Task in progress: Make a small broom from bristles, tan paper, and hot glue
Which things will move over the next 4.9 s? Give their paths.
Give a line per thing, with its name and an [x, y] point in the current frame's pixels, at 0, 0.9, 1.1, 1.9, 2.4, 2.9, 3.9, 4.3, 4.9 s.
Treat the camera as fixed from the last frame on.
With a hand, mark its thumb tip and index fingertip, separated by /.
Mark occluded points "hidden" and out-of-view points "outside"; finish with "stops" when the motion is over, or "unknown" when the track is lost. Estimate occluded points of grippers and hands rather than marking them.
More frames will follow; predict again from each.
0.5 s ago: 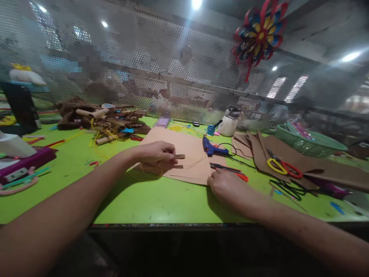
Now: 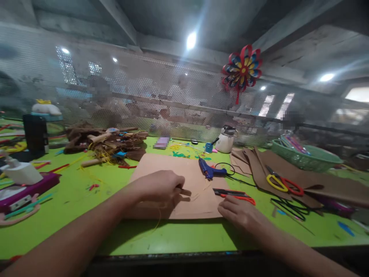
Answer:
blue hot glue gun: [208, 170] [208, 170] [208, 170] [208, 170] [208, 170] [208, 170] [228, 154] [211, 191] [205, 192]
brown bristle bundle: [182, 191] [188, 187] [186, 192] [177, 201] [177, 203] [179, 198] stops
small tan paper sheet: [199, 200] [193, 211] stops
thin yellow string: [199, 192] [200, 197] [206, 199] [188, 205] hidden hidden [195, 203] stops
left hand: [178, 191]/[175, 194] [184, 191]/[181, 193] [188, 195]/[180, 198] [177, 201]/[176, 205] [179, 204]/[177, 206] [182, 197]/[175, 204] [180, 198]/[176, 199] [177, 199]/[174, 202] [177, 196]/[173, 202]
right hand: [225, 214]/[222, 220] [206, 191]/[206, 196] [231, 193]/[232, 201] [192, 203]/[191, 203] [184, 205]/[181, 203] [188, 195]/[185, 194] [230, 162]/[223, 163] [221, 198]/[214, 201] [213, 199]/[209, 201]

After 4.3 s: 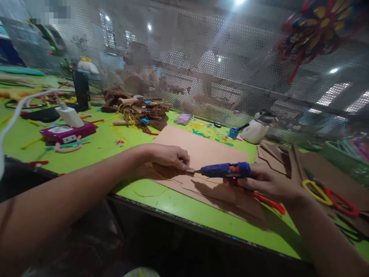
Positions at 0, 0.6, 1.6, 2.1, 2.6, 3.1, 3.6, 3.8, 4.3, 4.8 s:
blue hot glue gun: [228, 171] [221, 171] [223, 173] [220, 169] [219, 167] [223, 166] [225, 166] [221, 167] [222, 169] [218, 169]
right hand: [238, 181]/[227, 182] [228, 180]/[221, 181] [232, 181]/[232, 186] [228, 179]/[222, 180] [225, 176]/[223, 180] [228, 175]/[228, 182] [231, 176]/[226, 179] [228, 177]/[223, 179] [229, 179]/[223, 181] [225, 179]/[219, 180]

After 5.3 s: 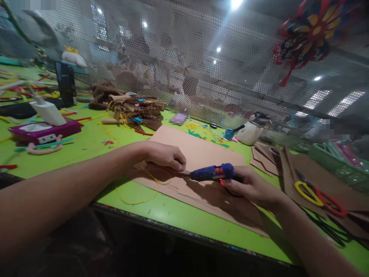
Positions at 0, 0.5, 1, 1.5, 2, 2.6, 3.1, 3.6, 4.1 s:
blue hot glue gun: [214, 173] [216, 175] [225, 168] [224, 170] [222, 172] [218, 176] [217, 174] [220, 176] [217, 173]
left hand: [184, 171]/[178, 175] [184, 171]/[178, 175] [185, 177]/[179, 178] [182, 178]/[181, 179] [182, 177]/[180, 182] stops
right hand: [224, 184]/[218, 186] [226, 185]/[221, 185] [232, 180]/[227, 183] [231, 181]/[224, 185] [229, 182]/[222, 185] [225, 184]/[219, 187] [223, 182]/[216, 184] [227, 184]/[219, 187] [225, 181]/[226, 191]

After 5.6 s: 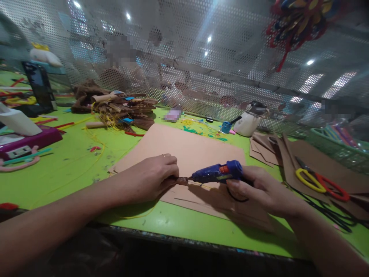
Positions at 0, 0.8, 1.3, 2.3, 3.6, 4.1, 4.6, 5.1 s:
blue hot glue gun: [220, 173] [222, 173] [222, 171] [220, 172] [236, 144] [253, 126] [225, 149] [228, 150]
right hand: [228, 182]/[231, 191] [230, 181]/[229, 187] [229, 179]/[227, 186] [230, 180]/[232, 190] [240, 151]/[232, 155] [257, 136]/[252, 127] [235, 153]/[229, 145] [212, 212]/[212, 213]

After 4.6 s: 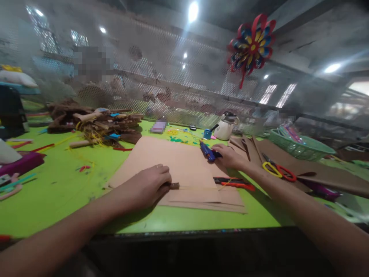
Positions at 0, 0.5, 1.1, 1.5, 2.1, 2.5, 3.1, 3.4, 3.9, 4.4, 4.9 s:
small tan paper sheet: [194, 191] [193, 192] [188, 194] [185, 194] [182, 189] [180, 185] stops
left hand: [173, 184]/[169, 189] [174, 187]/[171, 189] [177, 187]/[172, 190] [176, 186]/[171, 190] [173, 186]/[171, 191] [170, 186]/[169, 192] [172, 185]/[177, 179] [174, 185]/[174, 189] stops
right hand: [217, 156]/[212, 150] [202, 205]/[202, 207] [189, 201]/[191, 202] [189, 200]/[191, 200] [183, 195]/[186, 199] [186, 184]/[186, 187] [183, 180]/[183, 184] [185, 180]/[183, 185] [187, 180]/[183, 183] [184, 191]/[185, 188] [182, 188]/[187, 189]

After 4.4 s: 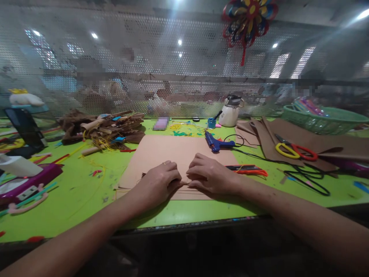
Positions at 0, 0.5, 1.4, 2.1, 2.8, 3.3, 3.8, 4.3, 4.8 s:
small tan paper sheet: [186, 181] [185, 180] [185, 179] [186, 180] [185, 180] [186, 178] [195, 178] stops
left hand: [183, 182]/[177, 186] [183, 181]/[177, 186] [185, 182]/[178, 184] [185, 180]/[179, 183] [184, 181]/[181, 184] [185, 179]/[184, 182] [185, 178]/[188, 179] stops
right hand: [189, 185]/[190, 182] [186, 183]/[192, 183] [185, 180]/[193, 181] [189, 178]/[189, 182] [188, 179]/[188, 182] [187, 178]/[186, 181] [209, 177]/[209, 183] [210, 181]/[209, 183] [211, 183]/[207, 181]

